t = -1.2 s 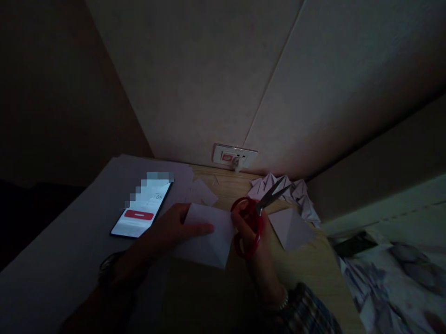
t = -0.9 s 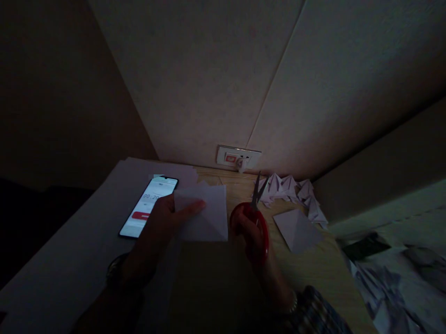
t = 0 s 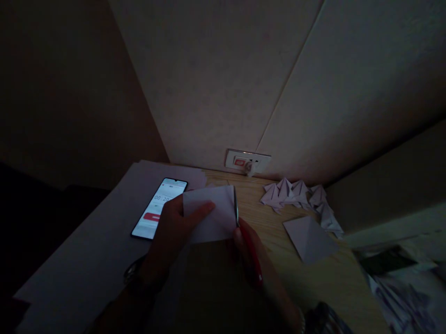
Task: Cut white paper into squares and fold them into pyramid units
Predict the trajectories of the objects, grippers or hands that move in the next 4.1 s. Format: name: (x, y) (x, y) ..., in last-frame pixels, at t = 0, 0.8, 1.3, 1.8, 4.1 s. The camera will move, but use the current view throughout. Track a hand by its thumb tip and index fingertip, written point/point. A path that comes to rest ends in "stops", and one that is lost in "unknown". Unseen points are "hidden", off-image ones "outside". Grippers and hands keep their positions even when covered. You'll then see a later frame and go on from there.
red-handled scissors: (240, 229) (262, 206) (253, 208) stops
creased white paper square: (210, 213) (218, 225) (217, 224) (217, 222) (222, 221)
left hand: (216, 203)/(208, 205) (221, 210)/(218, 202) (218, 207)/(216, 200) (214, 204)/(216, 200) (217, 210)/(212, 206)
right hand: (230, 228)/(231, 241) (258, 215)/(267, 207) (256, 215)/(259, 207) (255, 218)/(259, 210) (259, 225)/(262, 227)

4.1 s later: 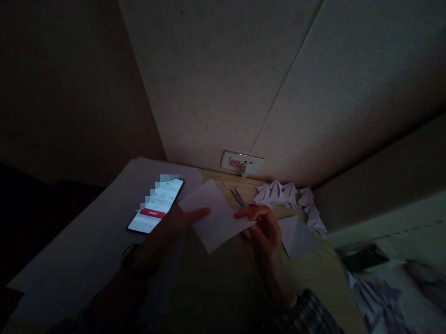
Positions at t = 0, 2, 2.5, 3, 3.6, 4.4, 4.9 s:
creased white paper square: (215, 216) (222, 214) (229, 227) (220, 209) (223, 222) (230, 200) (222, 255)
right hand: (249, 221)/(252, 222) (240, 214)/(242, 209) (247, 215)/(241, 212) unknown

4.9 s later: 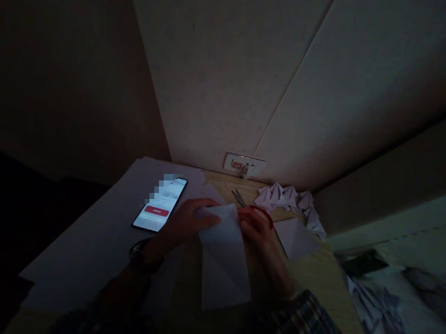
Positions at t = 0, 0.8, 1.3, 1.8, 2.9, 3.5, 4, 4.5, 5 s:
creased white paper square: (223, 252) (217, 236) (216, 230) (220, 232) (212, 252) (212, 256) (210, 257) (215, 246) (218, 234)
left hand: (221, 217)/(221, 209) (220, 207)/(213, 216) (223, 220)/(222, 219) (222, 215)/(224, 212) (224, 230)/(226, 224) (226, 240)/(229, 227) (226, 238)/(230, 227) (226, 224)/(228, 226) (222, 214)/(219, 218)
right hand: (242, 217)/(236, 215) (239, 227)/(230, 202) (228, 220)/(227, 195) unknown

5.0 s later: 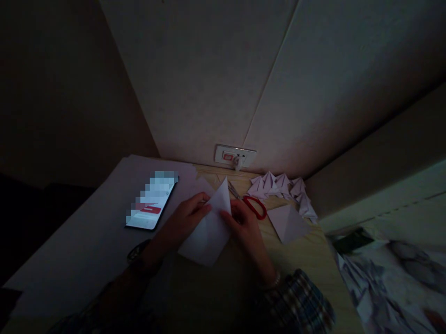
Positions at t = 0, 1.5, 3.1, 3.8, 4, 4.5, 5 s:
creased white paper square: (211, 226) (215, 226) (218, 245) (217, 252) (215, 240) (212, 227) (211, 220)
left hand: (213, 206)/(211, 211) (213, 205)/(213, 211) (222, 221)/(214, 233) (222, 228)/(214, 239) (220, 217)/(211, 229) (211, 203)/(208, 213) (205, 198)/(204, 207)
right hand: (221, 212)/(222, 211) (222, 210)/(225, 212) (233, 204)/(235, 208) (245, 202)/(240, 212) (233, 204)/(233, 216) (224, 208)/(234, 226) (225, 208)/(234, 226)

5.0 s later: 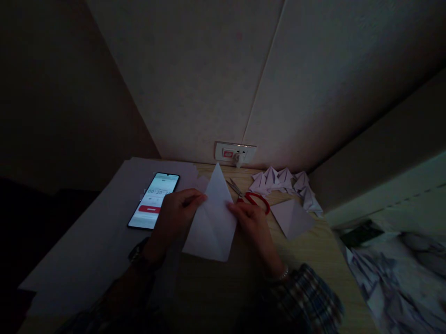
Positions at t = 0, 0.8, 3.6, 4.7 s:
creased white paper square: (213, 217) (221, 227) (204, 205) (213, 219)
left hand: (206, 196)/(206, 204) (209, 197)/(210, 190) (214, 206)/(212, 200) (217, 215)/(213, 212)
right hand: (227, 205)/(237, 222) (237, 207)/(241, 222) (233, 229)/(208, 205) (226, 209)/(224, 203)

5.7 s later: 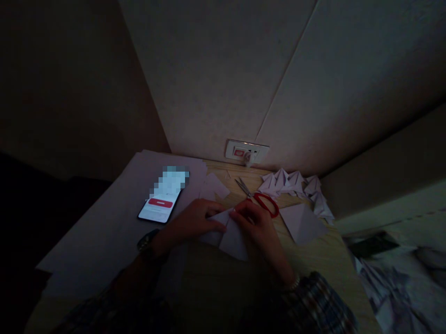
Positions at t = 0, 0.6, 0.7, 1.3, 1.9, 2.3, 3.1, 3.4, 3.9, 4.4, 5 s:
creased white paper square: (226, 232) (226, 237) (227, 240) (227, 234) (221, 232) (223, 232) (223, 216) (223, 215) (227, 201) (223, 204) (223, 204)
left hand: (230, 230)/(228, 227) (231, 228)/(221, 228) (231, 230)/(224, 229) (232, 216)/(226, 220) (228, 210)/(227, 213) (230, 216)/(226, 215) (227, 206)/(216, 210) (228, 205)/(220, 205) (225, 199)/(216, 195) (227, 207)/(222, 207) (228, 208)/(224, 206)
right hand: (230, 211)/(233, 217) (230, 211)/(234, 219) (230, 211)/(236, 220) (229, 214)/(237, 219) (224, 217)/(233, 224) (223, 216)/(235, 225) (235, 210)/(245, 220) (246, 202)/(249, 209) (233, 210)/(238, 216) (233, 212)/(239, 219) (234, 212)/(238, 221)

